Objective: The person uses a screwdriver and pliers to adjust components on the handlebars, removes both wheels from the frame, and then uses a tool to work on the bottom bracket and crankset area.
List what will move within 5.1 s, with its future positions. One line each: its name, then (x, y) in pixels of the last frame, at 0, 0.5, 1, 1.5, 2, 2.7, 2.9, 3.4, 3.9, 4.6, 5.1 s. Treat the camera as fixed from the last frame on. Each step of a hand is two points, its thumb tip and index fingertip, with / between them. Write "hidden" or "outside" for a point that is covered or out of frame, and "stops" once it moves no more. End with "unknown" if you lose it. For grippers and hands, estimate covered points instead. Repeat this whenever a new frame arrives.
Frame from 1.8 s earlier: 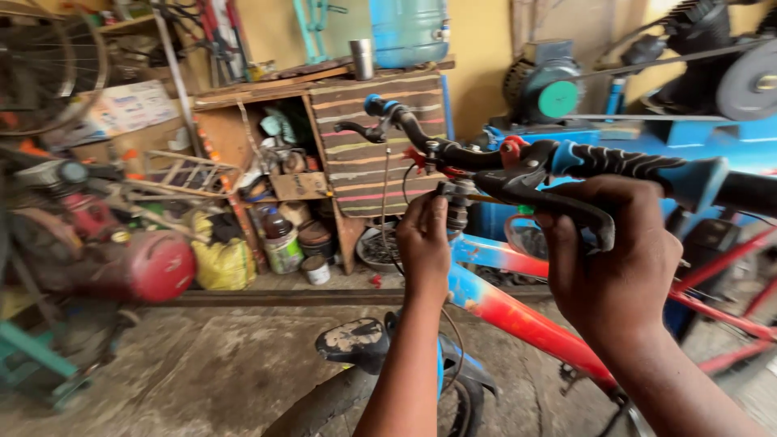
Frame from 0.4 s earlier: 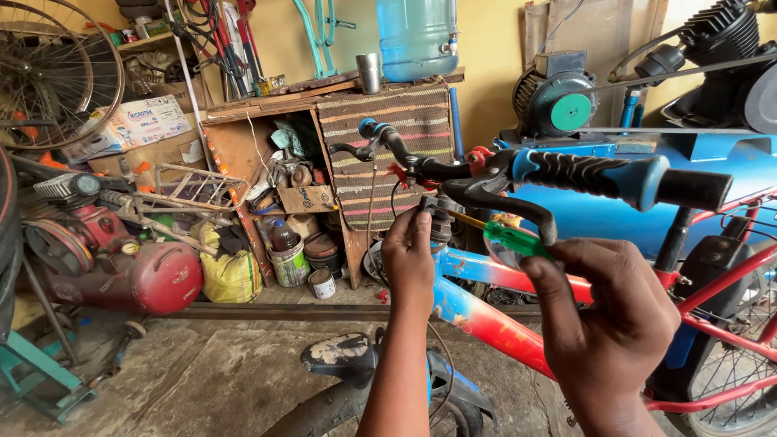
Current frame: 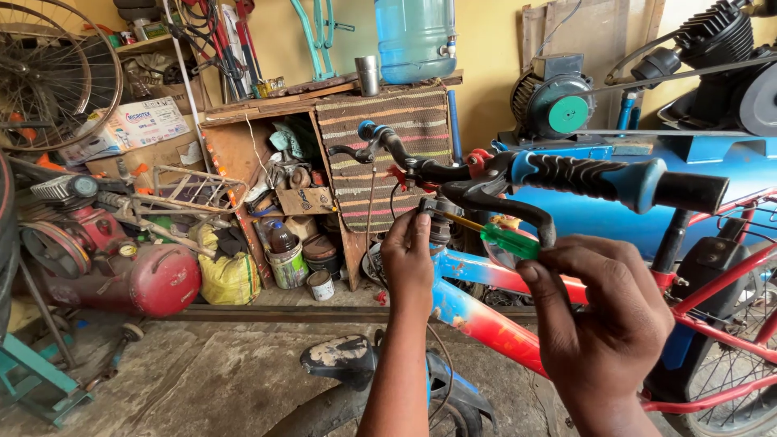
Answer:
right hand: (529, 261)/(551, 251) (543, 256)/(558, 232) (534, 266)/(557, 245) (540, 264)/(554, 244) (539, 263)/(556, 241) (536, 256)/(545, 246) (531, 260)/(542, 246) (531, 269)/(553, 239) (534, 266)/(550, 239) (517, 268)/(532, 254) (534, 267)/(547, 248)

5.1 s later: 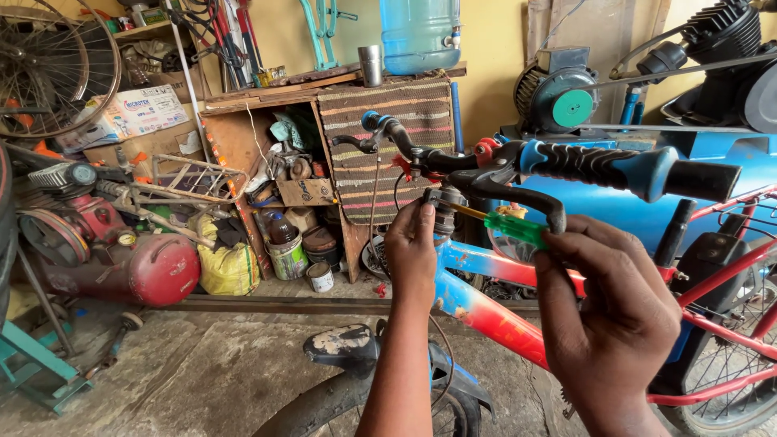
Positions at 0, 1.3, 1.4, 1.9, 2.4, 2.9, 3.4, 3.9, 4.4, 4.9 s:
green-handled screwdriver: (503, 225) (504, 233) (507, 234) (508, 226) (504, 228) (505, 227) (503, 228) (507, 223) (517, 226) (475, 261)
right hand: (542, 260)/(557, 240) (533, 263)/(555, 246) (538, 256)/(557, 243) (543, 254)/(555, 241) (538, 259)/(559, 240) (537, 262)/(556, 242) (537, 252)/(550, 235) (549, 254)/(569, 228) (568, 252)/(577, 226) (446, 252)/(462, 217)

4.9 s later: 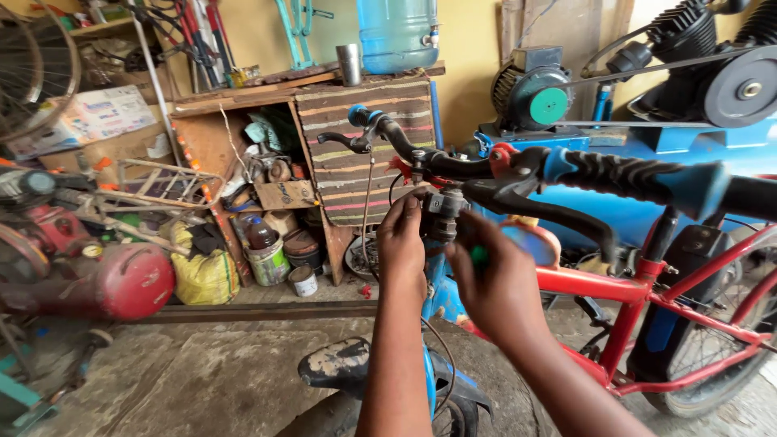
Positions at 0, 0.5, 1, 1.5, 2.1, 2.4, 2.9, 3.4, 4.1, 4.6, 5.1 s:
green-handled screwdriver: (480, 255) (505, 356) (495, 340) (473, 323) (447, 302) (444, 303) (518, 249) (523, 395) (539, 285) (465, 300) (497, 294)
small black clamp: (433, 203) (440, 206) (451, 200) (452, 204) (454, 209) (448, 208) (439, 210) (430, 212) (430, 197) (450, 192) hidden
left hand: (413, 197)/(425, 188) (425, 195)/(438, 188) (405, 192)/(426, 198) (413, 206)/(425, 208) (436, 212)/(439, 197) (430, 213)/(437, 196) (409, 217)/(424, 202) (411, 212)/(413, 202) (427, 205)/(426, 191) (431, 177)/(460, 188) (419, 184)/(453, 187)
right hand: (450, 247)/(464, 211) (450, 203)/(473, 185) (455, 203)/(480, 189) (421, 222)/(416, 203) (476, 204)/(475, 213) (471, 206)/(470, 215) (417, 228)/(424, 219) (451, 286)/(465, 276) (564, 296)/(562, 267) (465, 327)/(454, 324) (505, 314)/(495, 314)

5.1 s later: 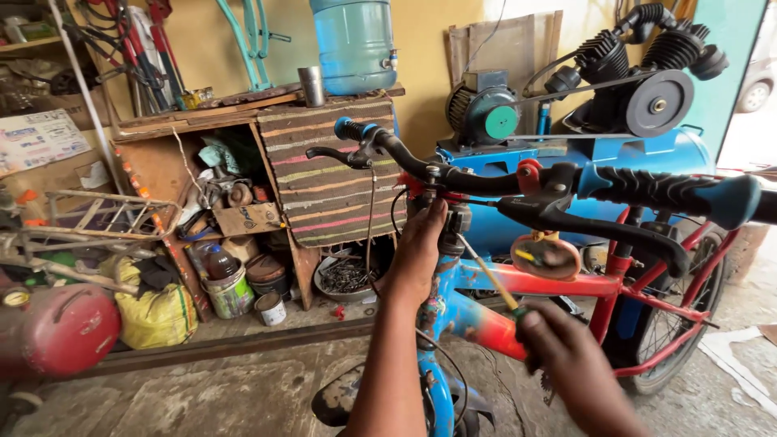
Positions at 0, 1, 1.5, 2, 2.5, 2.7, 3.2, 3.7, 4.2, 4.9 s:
green-handled screwdriver: (510, 301) (493, 274) (498, 266) (487, 246) (504, 246) (480, 297) (495, 275) (489, 290) stops
small black clamp: hidden hidden hidden hidden hidden hidden (433, 260) (441, 274) stops
left hand: (438, 203)/(464, 204) (463, 210)/(474, 224) (441, 212)/(453, 215) (439, 213)/(453, 212) (442, 210)/(458, 218) (435, 211)/(459, 212) (414, 254)/(411, 230) (420, 262)/(427, 261) (425, 266)/(427, 257) (435, 273)/(429, 266)
right hand: (521, 319)/(508, 321) (506, 286)/(492, 293) (479, 278)/(488, 254) (458, 235)/(465, 230) (487, 231)/(495, 228) (467, 270)/(477, 258) (464, 268)/(466, 262) (454, 282)/(455, 276) stops

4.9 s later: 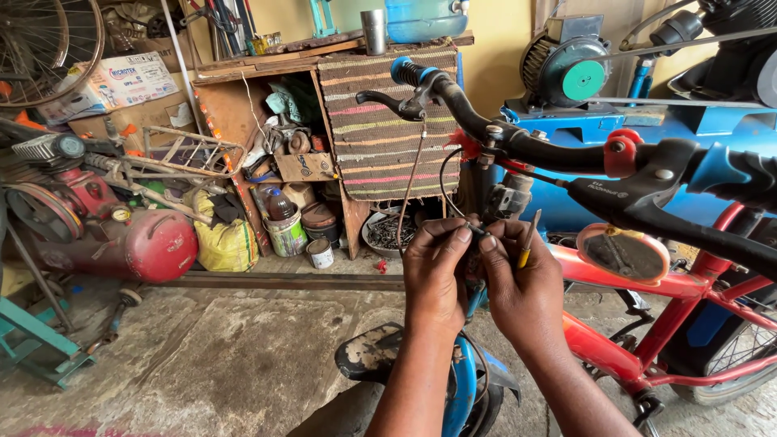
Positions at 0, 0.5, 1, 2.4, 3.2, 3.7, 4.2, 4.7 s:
green-handled screwdriver: (524, 256) (529, 254) (529, 255) (525, 254) (546, 246) (538, 193) (543, 184) (541, 275)
left hand: (464, 233)/(460, 224) (465, 234)/(459, 226) (469, 236)/(471, 223) (453, 220)/(473, 219) (477, 201)/(465, 174) (485, 192)/(493, 184) (493, 179)/(502, 183) (516, 177)/(511, 176)
right hand: (486, 240)/(488, 237) (490, 235)/(492, 236) (493, 237)/(495, 237) (485, 237)/(490, 238) (499, 229)/(548, 194) (494, 185)/(519, 181) (530, 181)/(533, 185) (547, 190)/(552, 182)

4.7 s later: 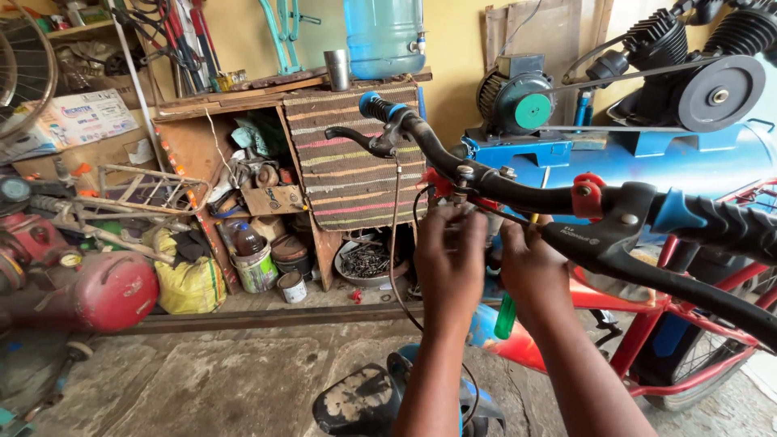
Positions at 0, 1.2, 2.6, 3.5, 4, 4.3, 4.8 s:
green-handled screwdriver: (507, 306) (498, 305) (472, 269) (485, 274) (566, 285) (652, 265) (693, 252)
red and blue bicycle: (512, 341) (512, 341) (476, 335) (467, 326) (470, 329) (484, 339) (496, 349)
small red plastic piece: (436, 181) (436, 181) (402, 180) (387, 242) (390, 250) (397, 248) (375, 171)
left hand: (475, 216)/(471, 214) (461, 216)/(473, 221) (436, 223)/(394, 169) (372, 260)/(384, 256) (390, 262)/(395, 254) (402, 261)/(403, 247) (476, 153)/(486, 128)
right hand: (506, 224)/(511, 216) (481, 239)/(489, 213) (464, 277)/(464, 247) (472, 275)/(466, 246) (551, 242)/(559, 222) (673, 189)/(669, 143) (687, 200)/(660, 166)

